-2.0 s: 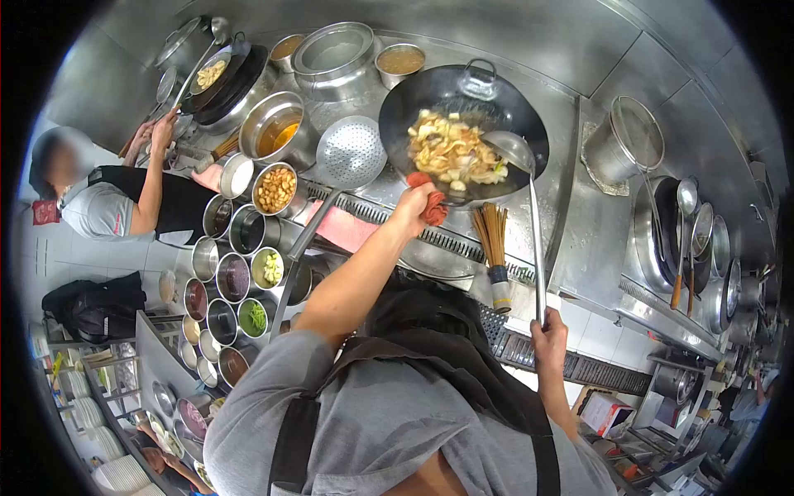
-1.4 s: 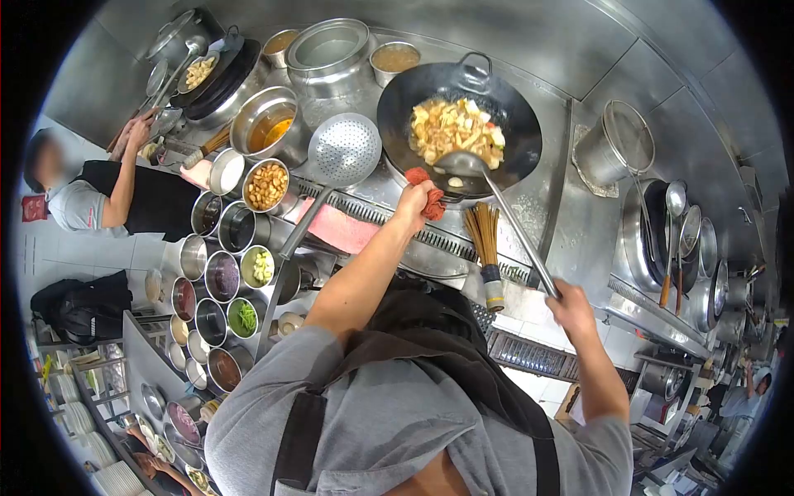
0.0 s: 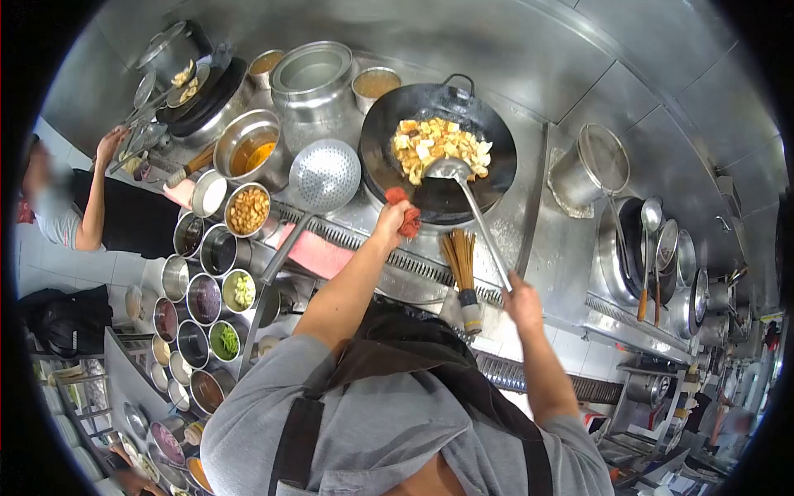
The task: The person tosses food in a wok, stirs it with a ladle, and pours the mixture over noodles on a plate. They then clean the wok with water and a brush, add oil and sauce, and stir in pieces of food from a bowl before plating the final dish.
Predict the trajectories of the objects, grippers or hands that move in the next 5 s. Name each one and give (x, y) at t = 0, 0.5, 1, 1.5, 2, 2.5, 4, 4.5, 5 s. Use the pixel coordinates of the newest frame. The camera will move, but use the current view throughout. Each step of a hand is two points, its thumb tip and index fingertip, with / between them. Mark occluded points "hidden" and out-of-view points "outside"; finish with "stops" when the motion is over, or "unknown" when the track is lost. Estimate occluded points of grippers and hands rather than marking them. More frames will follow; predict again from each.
long steel ladle with wooden handle: (480, 223) (477, 240) (492, 221) (479, 173) (500, 209) (502, 240) (319, 84) (403, 51) (534, 160)
red cloth: (406, 213) (401, 211) (336, 233) (330, 245) (334, 245) (343, 243) (340, 248) (309, 263) (322, 282)
left hand: (408, 201)/(410, 202) (406, 199)/(406, 197) (350, 233)/(333, 222) (337, 250)/(310, 232) (421, 161)/(429, 138) (453, 227)/(461, 219) (333, 253)/(317, 237) (310, 252)/(313, 248) (329, 277)/(326, 267)
right hand: (506, 286)/(511, 269) (483, 311)/(492, 290) (499, 292)/(506, 278) (492, 229)/(494, 212) (505, 299)/(504, 277) (507, 333)/(510, 306) (328, 98)/(331, 99) (412, 54)/(411, 57) (536, 189)/(541, 186)

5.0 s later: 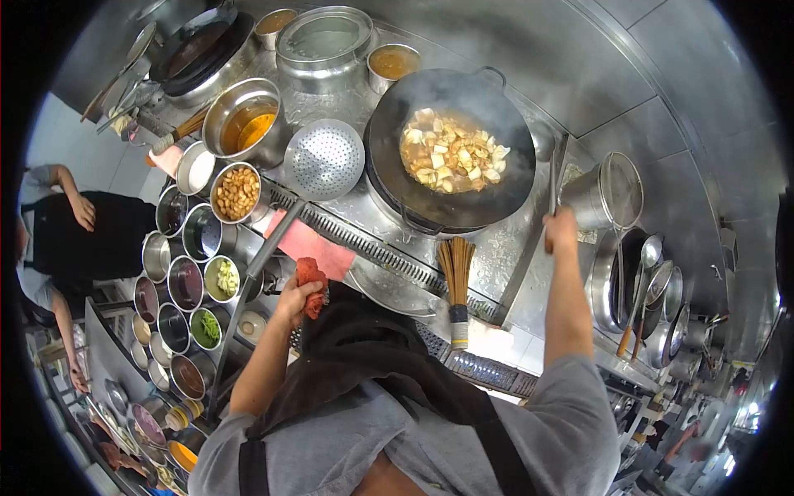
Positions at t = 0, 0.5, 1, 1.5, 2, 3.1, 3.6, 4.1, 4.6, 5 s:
black two-handled wok: (453, 149) (453, 149) (453, 149) (453, 149) (453, 149) (451, 174) (447, 188) (455, 183) (459, 168) (462, 161)
long steel ladle with wooden handle: (553, 184) (525, 115) (279, 129) (305, 122) (530, 220) (533, 280) (498, 262) (508, 281) stops
red cloth: (311, 283) (302, 281) (276, 291) (289, 285) (369, 228) (410, 241) (390, 274) (399, 254) (411, 221) (407, 216)
left hand: (319, 281)/(316, 268) (306, 282)/(299, 271) (275, 293)/(270, 283) (290, 286)/(284, 273) (370, 199)/(375, 209) (419, 236)/(421, 236) (399, 276)/(403, 267) (408, 250)/(409, 251) (421, 213)/(422, 215) (419, 206)/(419, 203)
right hand: (549, 215)/(554, 212) (514, 199)/(529, 172) (311, 158)/(310, 134) (339, 168)/(339, 150) (525, 283)/(538, 258) (542, 358)/(553, 329) (506, 329)/(518, 303) (523, 358)/(532, 333) (532, 353)/(539, 329) (515, 347)/(526, 325)

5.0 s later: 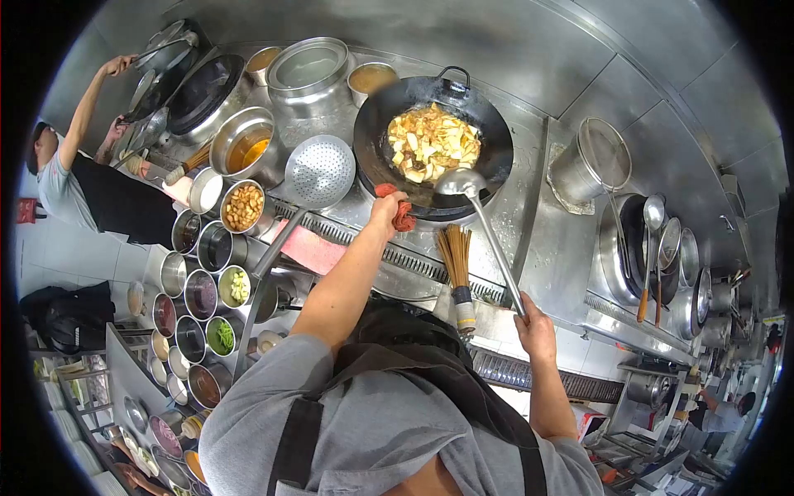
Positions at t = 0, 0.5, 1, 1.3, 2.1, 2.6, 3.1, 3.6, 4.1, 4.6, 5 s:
black two-handled wok: (433, 144) (428, 153) (425, 160) (422, 174) (429, 142) (415, 147) (415, 147) (415, 147) (415, 147) (415, 147) (430, 142)
long steel ladle with wooden handle: (494, 244) (483, 236) (491, 254) (489, 236) (474, 187) (478, 211) (478, 211) (478, 211) (478, 211) (492, 187) (452, 158)
red cloth: (398, 208) (399, 218) (395, 238) (385, 270) (393, 207) (300, 364) (337, 474) (329, 476) (329, 390) (391, 216) (397, 209)
left hand: (404, 193)/(405, 191) (403, 201)/(399, 207) (399, 225)/(393, 227) (393, 264)/(394, 256) (391, 183)/(395, 190) (306, 367)/(296, 360) (339, 475)/(333, 476) (340, 478)/(328, 480) (335, 385)/(327, 381) (387, 186)/(394, 201) (405, 194)/(406, 200)
right hand: (520, 315)/(526, 291) (524, 307)/(527, 282) (531, 330)/(535, 306) (510, 305)/(516, 283) (482, 243)/(489, 224) (418, 295)/(413, 289) (355, 332)/(348, 317) (406, 337)/(410, 322) (412, 351)/(407, 338) (513, 246)/(518, 221) (465, 206)/(471, 184)

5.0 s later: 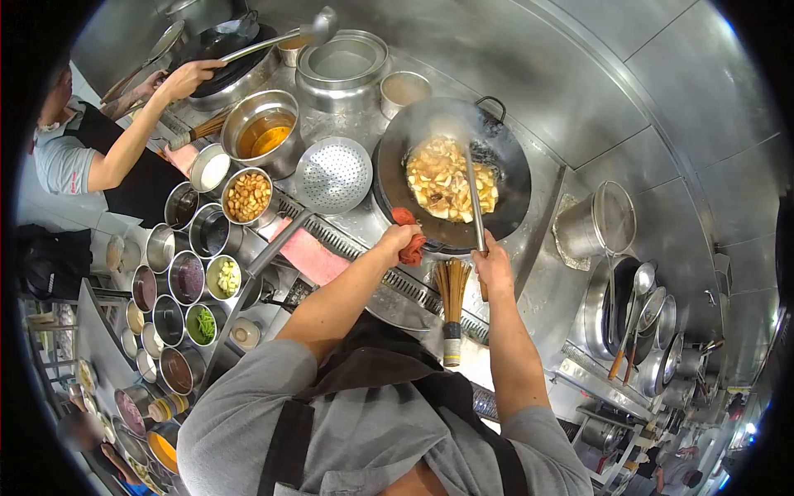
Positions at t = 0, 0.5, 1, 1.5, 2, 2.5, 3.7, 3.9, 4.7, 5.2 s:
black two-handled wok: (453, 172) (445, 183) (442, 201) (451, 186) (452, 185) (448, 191) (463, 229) (496, 278) outside outside
long steel ladle with wooden handle: (475, 198) (507, 281) (495, 267) (499, 273) (504, 279) (527, 281) (473, 338) (475, 400) outside outside
red cloth: (409, 237) (407, 252) (385, 283) (408, 251) (410, 251) (404, 262) (371, 274) (392, 305) (423, 478) outside
left hand: (421, 224)/(419, 229) (415, 242)/(416, 240) (392, 280)/(394, 277) (412, 244)/(411, 247) (419, 238)/(421, 240) (411, 247)/(412, 246) (378, 283)/(389, 266) (395, 318)/(412, 304) (418, 482)/(427, 481) outside
right hand: (479, 252)/(488, 230) (517, 370)/(530, 339) (500, 343)/(511, 316) (513, 340)/(519, 315) (525, 349)/(529, 323) (510, 358)/(527, 336) (458, 415)/(458, 383) (434, 464)/(448, 435) outside outside

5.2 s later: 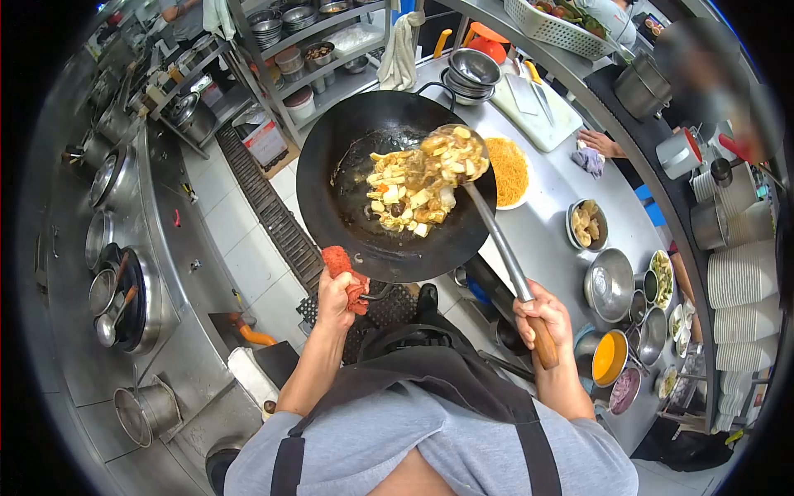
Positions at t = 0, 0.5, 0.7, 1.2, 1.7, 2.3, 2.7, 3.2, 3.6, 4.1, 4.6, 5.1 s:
black two-handled wok: (396, 186) (398, 163) (395, 160) (393, 158) (386, 167) (366, 186) (314, 213) (313, 238) (337, 206) (393, 161) (392, 162) (396, 150)
long steel ladle with wooden handle: (499, 238) (559, 222) (547, 217) (544, 220) (554, 196) (435, 200) (411, 178) (395, 250) (437, 230) (561, 199) (560, 203) (553, 191)
red cloth: (346, 277) (361, 257) (358, 252) (354, 250) (360, 263) (371, 266) (337, 290) (335, 304) (352, 298) (370, 255) (365, 255) (368, 246)
left hand: (352, 274)/(348, 259) (370, 252)/(360, 240) (366, 247)/(356, 236) (358, 243)/(358, 243) (366, 255)/(356, 249) (374, 256)/(365, 253) (341, 282)/(330, 278) (336, 296)/(327, 292) (357, 292)/(346, 285) (376, 248)/(371, 245) (371, 249)/(358, 238) (378, 241)/(365, 229)
right hand: (529, 303)/(514, 275) (574, 270)/(564, 251) (561, 272)/(556, 251) (552, 285)/(558, 257) (559, 274)/(565, 245) (507, 225)/(484, 205) (463, 205)/(444, 185) (457, 243)/(436, 249) (517, 234)/(486, 238) (598, 249)/(579, 229) (576, 262)/(575, 235) (573, 264)/(577, 237)

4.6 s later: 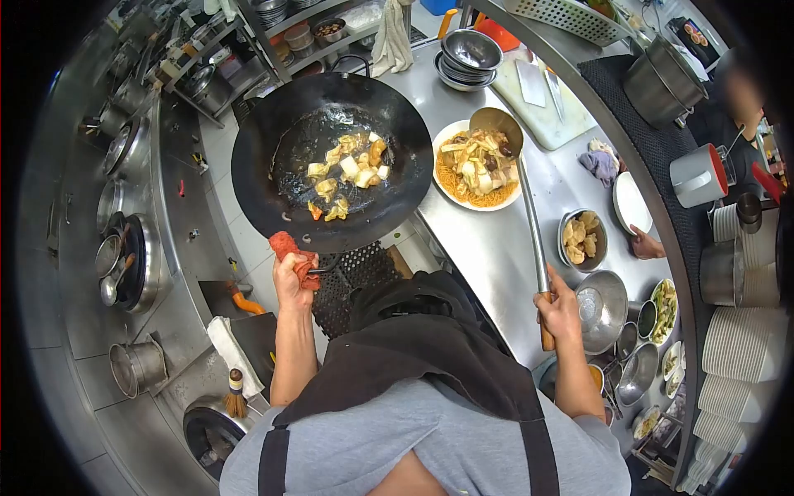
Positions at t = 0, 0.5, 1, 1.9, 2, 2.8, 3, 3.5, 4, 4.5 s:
black two-handled wok: (333, 162) (328, 153) (378, 126) (394, 104) (394, 101) (385, 88) (386, 90) (385, 95) (378, 88) (374, 91)
long steel ladle with wooden handle: (533, 221) (530, 204) (492, 178) (522, 186) (534, 193) (560, 206) (537, 188) (501, 192) (559, 206) (486, 157)
red cloth: (295, 258) (291, 253) (326, 222) (342, 195) (341, 191) (346, 177) (341, 179) (334, 183) (338, 176) (334, 183)
left hand: (300, 254)/(292, 240) (299, 249)/(292, 235) (334, 221)/(327, 201) (351, 194)/(342, 173) (352, 190)/(344, 171) (357, 172)/(345, 160) (352, 175)/(341, 162) (346, 179)/(334, 166) (349, 172)/(336, 160) (344, 178)/(331, 166)
right hand: (538, 297)/(547, 263) (538, 296)/(549, 266) (541, 247)/(535, 219) (573, 252)/(567, 226) (585, 261)/(580, 234) (600, 281)/(600, 256) (575, 267)/(577, 241) (559, 255)/(552, 232) (603, 283)/(602, 257) (524, 232)/(522, 206)

